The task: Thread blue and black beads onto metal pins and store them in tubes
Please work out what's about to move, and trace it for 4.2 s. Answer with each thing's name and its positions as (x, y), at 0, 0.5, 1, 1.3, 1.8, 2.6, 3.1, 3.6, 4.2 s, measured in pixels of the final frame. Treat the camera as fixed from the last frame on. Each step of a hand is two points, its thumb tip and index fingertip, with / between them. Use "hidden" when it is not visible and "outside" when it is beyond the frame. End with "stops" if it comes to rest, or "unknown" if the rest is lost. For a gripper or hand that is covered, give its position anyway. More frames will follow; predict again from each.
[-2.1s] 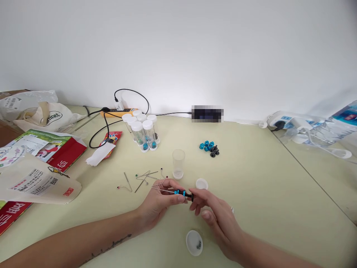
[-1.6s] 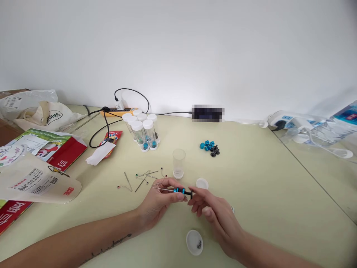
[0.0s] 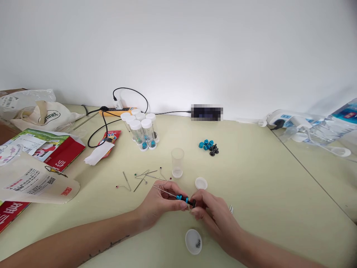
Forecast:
right hand: (194, 206)/(194, 211) (193, 204)/(194, 210) (197, 201)/(193, 209) (197, 202)/(192, 207) (198, 203)/(189, 201) (193, 203)/(192, 208) (193, 203)/(195, 214) (193, 204)/(193, 206) (192, 203)/(194, 213)

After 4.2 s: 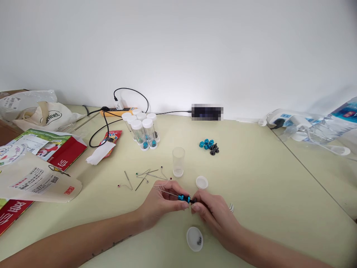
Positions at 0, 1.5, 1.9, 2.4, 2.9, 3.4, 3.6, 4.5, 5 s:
left hand: (189, 206)/(187, 197) (189, 207)/(187, 196) (188, 208)/(186, 196) (189, 210)/(187, 197) (189, 208)/(186, 196) (189, 210)/(186, 198) (189, 210)/(187, 198) (187, 201)/(184, 191) (186, 201)/(183, 191)
right hand: (193, 201)/(195, 211) (194, 201)/(196, 209) (194, 203)/(195, 205) (193, 202)/(197, 212) (194, 201)/(196, 206) (193, 202)/(198, 213) (193, 203)/(197, 210) (204, 201)/(193, 199) (203, 202)/(193, 200)

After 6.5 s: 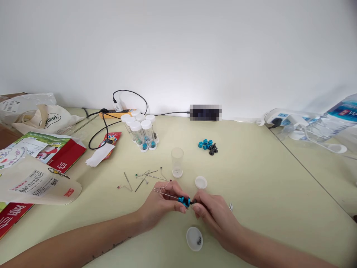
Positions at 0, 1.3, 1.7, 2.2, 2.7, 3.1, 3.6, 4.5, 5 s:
metal pins with blue and black beads: (183, 200) (184, 196) (184, 199) (183, 194) (184, 196) (185, 196) stops
left hand: (189, 210)/(185, 198) (186, 196)/(187, 194) (186, 199)/(188, 197) (184, 195)/(186, 192) (185, 197)/(187, 194) (186, 197)/(188, 195) (185, 198)/(187, 195) (189, 194)/(190, 193) (188, 194)/(188, 193)
right hand: (193, 203)/(196, 211) (195, 198)/(194, 201) (199, 197)/(199, 212) (204, 197)/(194, 198) (201, 198)/(196, 205) (196, 199)/(190, 199) (195, 199)/(194, 205) stops

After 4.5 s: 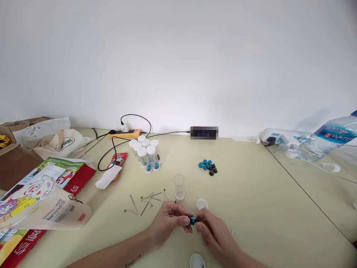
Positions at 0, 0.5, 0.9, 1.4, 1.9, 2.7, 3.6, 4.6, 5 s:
right hand: (198, 220)/(198, 230) (197, 222)/(198, 230) (195, 220)/(198, 229) (195, 221)/(196, 227) (197, 225)/(196, 230) (197, 223)/(196, 227) stops

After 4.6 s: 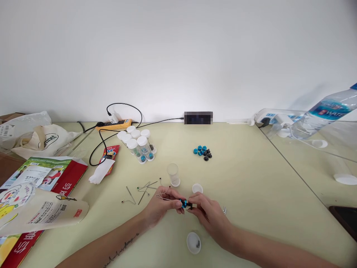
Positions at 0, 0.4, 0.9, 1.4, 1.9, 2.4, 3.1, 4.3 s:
right hand: (192, 206)/(189, 207) (191, 206)/(191, 209) (191, 206)/(191, 207) (190, 208)/(193, 211) (191, 206)/(196, 217) (196, 204)/(190, 204) (192, 204)/(191, 206) (196, 208)/(191, 209)

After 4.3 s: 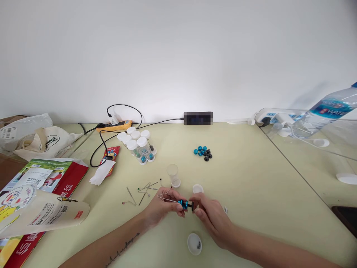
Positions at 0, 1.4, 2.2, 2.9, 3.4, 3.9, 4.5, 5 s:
right hand: (196, 209)/(192, 210) (194, 205)/(191, 205) (194, 205)/(192, 207) (192, 208)/(195, 214) (192, 206)/(193, 209) (191, 209)/(198, 217) (192, 207)/(194, 211) (194, 205)/(193, 209)

